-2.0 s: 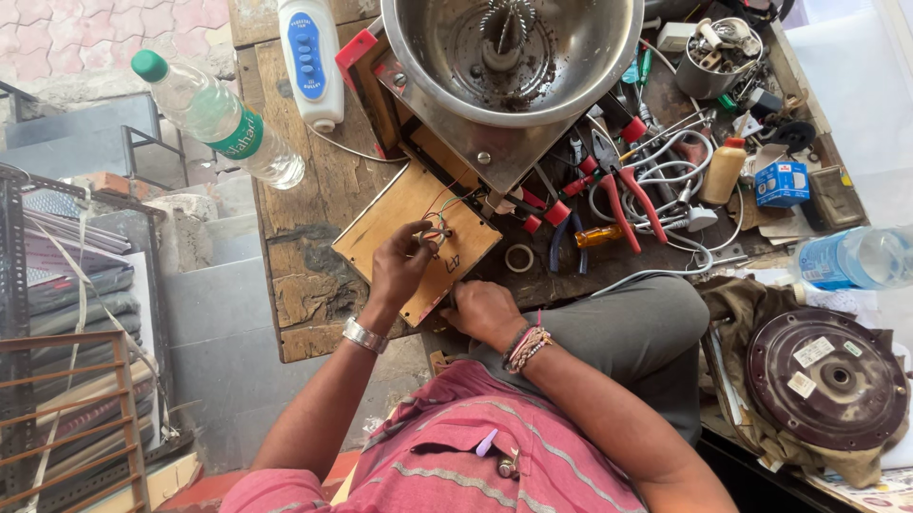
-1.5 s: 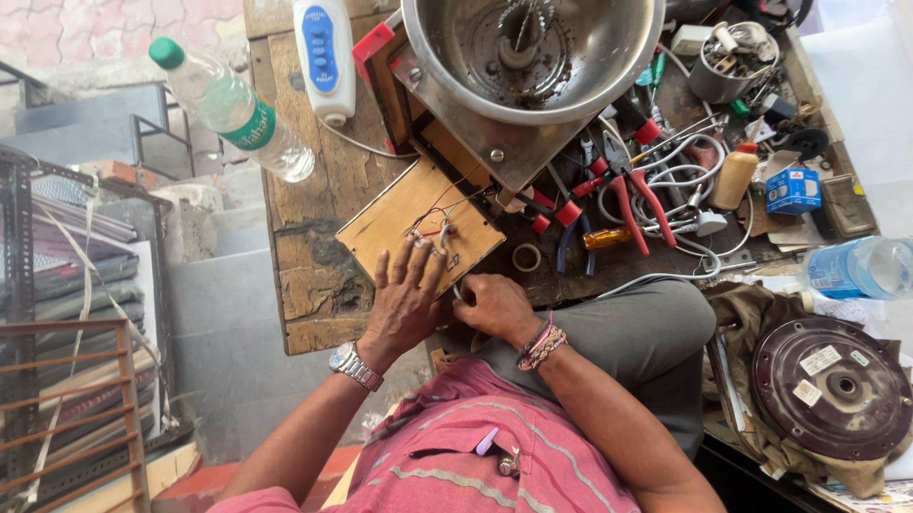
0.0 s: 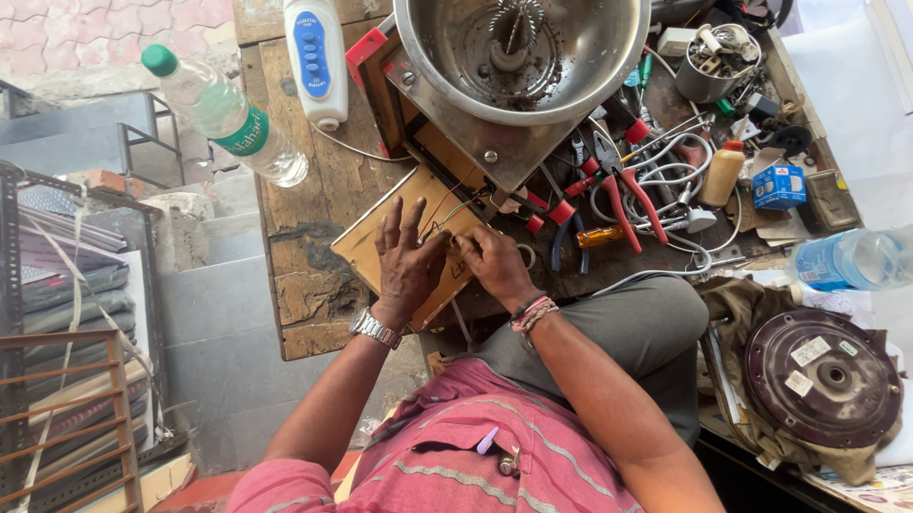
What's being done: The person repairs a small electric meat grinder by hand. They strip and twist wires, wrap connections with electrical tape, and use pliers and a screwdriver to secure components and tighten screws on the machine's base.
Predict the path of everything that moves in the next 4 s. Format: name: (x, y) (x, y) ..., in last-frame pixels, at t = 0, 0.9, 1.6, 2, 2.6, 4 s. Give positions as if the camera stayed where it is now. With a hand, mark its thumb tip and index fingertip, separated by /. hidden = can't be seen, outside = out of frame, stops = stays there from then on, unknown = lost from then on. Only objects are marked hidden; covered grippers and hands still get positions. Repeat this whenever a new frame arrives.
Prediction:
black electrical tape roll: (524, 256) (524, 256) (524, 256) (524, 256) (524, 256) (498, 232)
left hand: (443, 248)/(446, 237) (454, 251)/(461, 236) stops
right hand: (456, 239)/(462, 237) (466, 243)/(473, 231) (474, 246)/(466, 221) (479, 237)/(468, 215) (474, 237)/(468, 218) (497, 253)/(497, 237)

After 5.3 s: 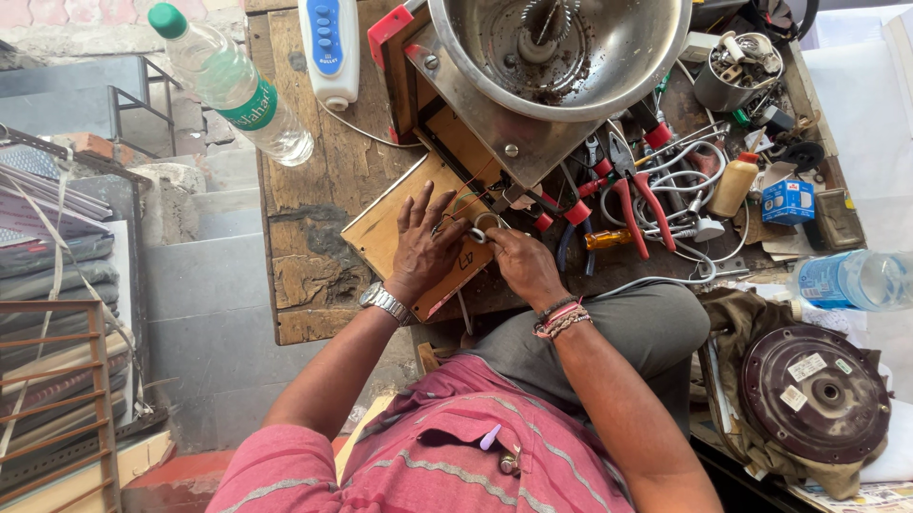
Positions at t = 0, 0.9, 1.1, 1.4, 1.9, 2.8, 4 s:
black electrical tape roll: (488, 227) (483, 223) (487, 227) (492, 231) (499, 227) (491, 246) (491, 229)
left hand: (462, 239)/(467, 223) (461, 240)/(465, 219) (462, 240)/(465, 226) (464, 239)/(466, 227) (461, 243)/(465, 228) (470, 240)/(467, 241) (461, 249)/(471, 221)
right hand: (493, 244)/(489, 231) (501, 243)/(487, 228) (506, 245)/(489, 232) (513, 248)/(495, 237) (496, 245)/(499, 232) (487, 268)/(490, 254) (500, 248)/(493, 233)

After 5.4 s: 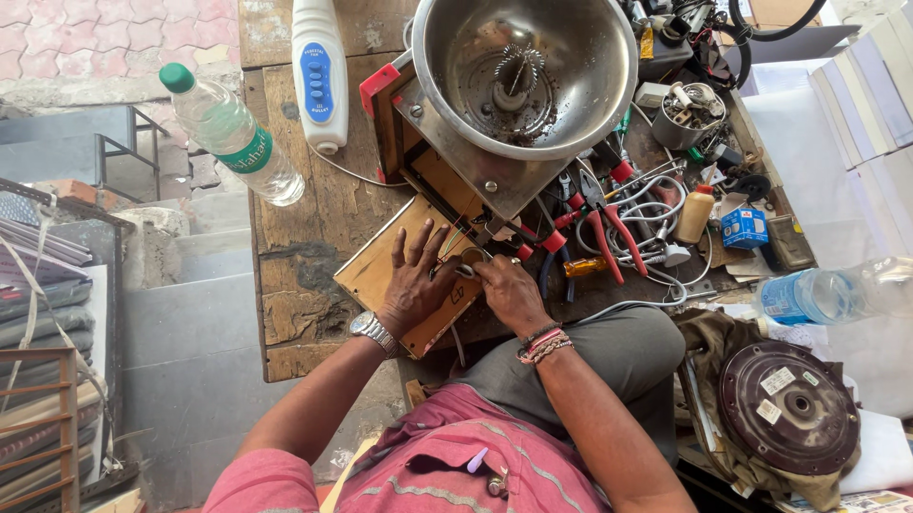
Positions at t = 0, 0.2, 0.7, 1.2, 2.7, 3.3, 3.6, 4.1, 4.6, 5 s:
black electrical tape roll: (472, 261) (472, 260) (475, 260) (474, 261) (470, 277) (465, 276) (454, 272) (455, 276) (463, 255) (470, 258)
thin wires with spliced joint: (458, 264) (458, 263) (459, 261) (459, 260) (456, 258) (454, 253) (452, 251) (453, 246) (451, 243) (458, 250)
left hand: (455, 276)/(458, 261) (452, 275)/(455, 262) (457, 276)/(455, 263) (455, 276)/(454, 262) (460, 273)/(471, 260) (457, 275)/(457, 264) (460, 275)/(456, 262) (456, 274)/(461, 254) (449, 274)/(459, 230) (474, 296)/(467, 241)
right hand: (483, 279)/(476, 265) (483, 278)/(477, 265) (484, 275)/(476, 260) (487, 272)/(475, 260) (473, 293)/(470, 291) (477, 271)/(470, 278) (468, 272)/(460, 272) (462, 272)/(460, 255) (471, 251)/(470, 235) (473, 255)/(474, 236)

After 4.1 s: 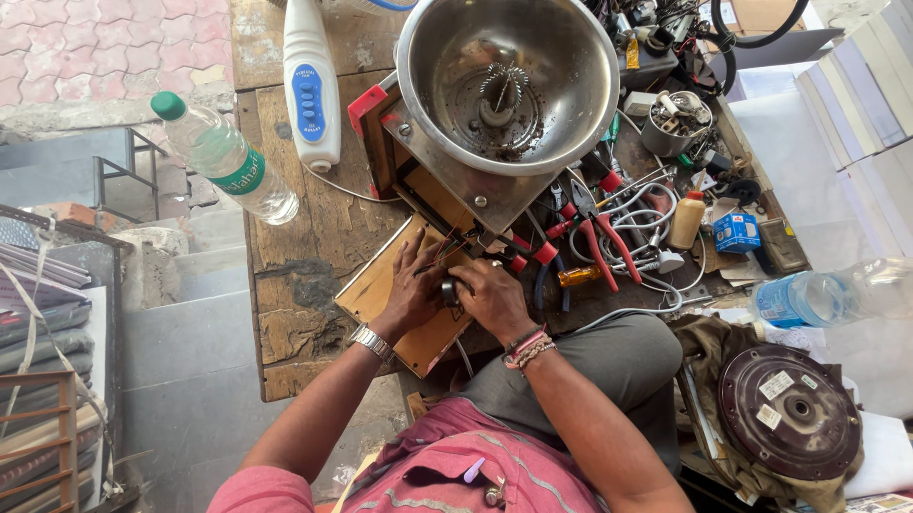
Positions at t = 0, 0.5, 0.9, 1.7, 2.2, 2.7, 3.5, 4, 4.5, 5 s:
black electrical tape roll: (449, 291) (457, 268) (464, 272) (463, 295) (462, 311) (469, 313) (465, 304) (455, 297) (463, 283) (473, 284)
thin wires with spliced joint: (447, 261) (444, 257) (451, 265) (448, 276) (446, 283) (450, 288) (451, 289) (448, 287) (451, 276) (457, 287)
left hand: (451, 288)/(455, 268) (443, 288)/(451, 245) (468, 310)/(460, 256) (446, 285)/(442, 265) (448, 281)/(441, 279) (454, 295)/(449, 282) (447, 308)/(453, 292) (451, 296)/(445, 292) (462, 298)/(458, 273) (453, 304)/(459, 288)
right hand: (456, 286)/(454, 270) (465, 265)/(463, 249) (467, 268)/(467, 250) (464, 274)/(454, 254) (455, 314)/(453, 292) (468, 303)/(460, 297) (454, 304)/(465, 295) (464, 305)/(466, 284) (463, 285)/(470, 273) (481, 278)/(488, 264)

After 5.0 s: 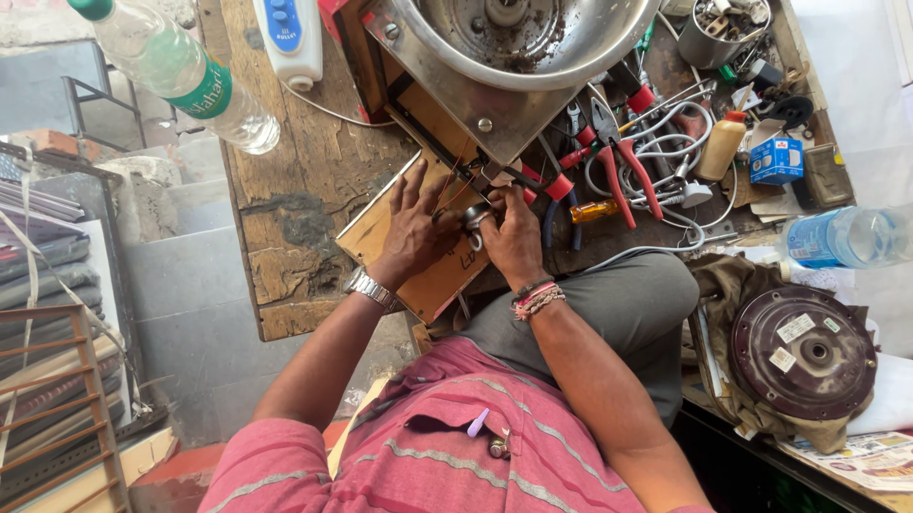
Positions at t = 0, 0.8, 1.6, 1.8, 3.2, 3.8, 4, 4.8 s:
black electrical tape roll: (476, 217) (466, 245) (459, 214) (470, 209) (476, 242) (462, 242) (448, 227) (481, 213)
thin wires with spliced joint: (459, 219) (463, 219) (453, 204) (453, 207) (456, 217) (447, 219) (433, 229) (461, 216)
left hand: (455, 238)/(462, 221) (460, 233)/(461, 222) (458, 228)/(464, 209) (464, 237)/(464, 221) (471, 222)/(462, 221) (460, 247)/(462, 227) (443, 248)/(440, 234) (460, 222)/(461, 214)
right hand: (486, 210)/(493, 194) (477, 250)/(479, 241) (448, 233)/(462, 183) (452, 216)/(472, 189) (462, 246)/(461, 232) (470, 243)/(468, 224) (474, 238)/(477, 225) (477, 205)/(483, 188)

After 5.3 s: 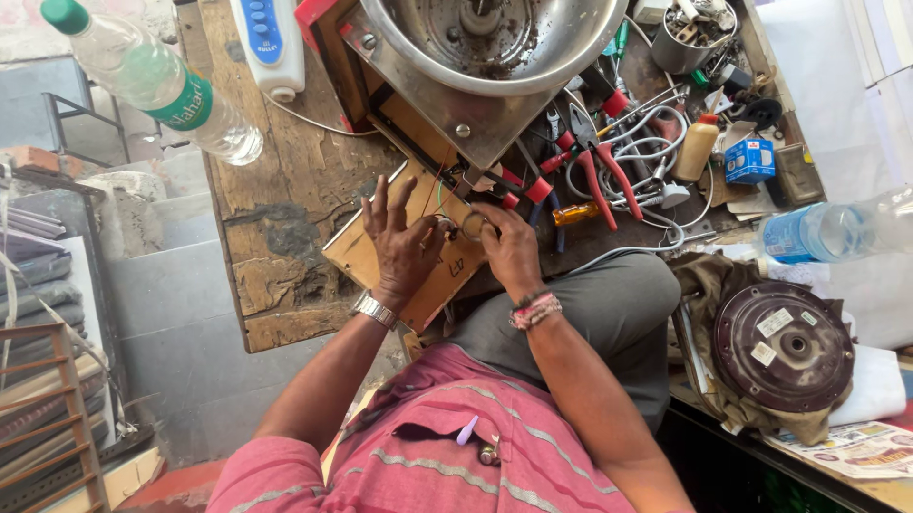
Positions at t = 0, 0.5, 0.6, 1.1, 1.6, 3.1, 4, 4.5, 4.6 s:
black electrical tape roll: (475, 225) (463, 256) (462, 258) (442, 243) (461, 215) (441, 247) (444, 213) (468, 219) (471, 224)
thin wires with spliced joint: (445, 225) (439, 227) (444, 231) (434, 228) (442, 215) (431, 223) (431, 213) (442, 221) (443, 222)
left hand: (448, 222)/(437, 228) (455, 240)/(442, 240) (463, 258)/(447, 243) (440, 262)/(433, 257) (438, 216)/(441, 208) (454, 263)/(442, 229) (445, 233)/(444, 223) (454, 239)/(453, 229) (452, 237)/(450, 230)
right hand: (482, 221)/(476, 199) (453, 263)/(443, 250) (459, 257)/(451, 241) (465, 241)/(456, 232) (464, 220)/(481, 203) (450, 242)/(451, 225) (449, 222)/(464, 197) (470, 223)/(474, 200) (474, 231)/(470, 206)

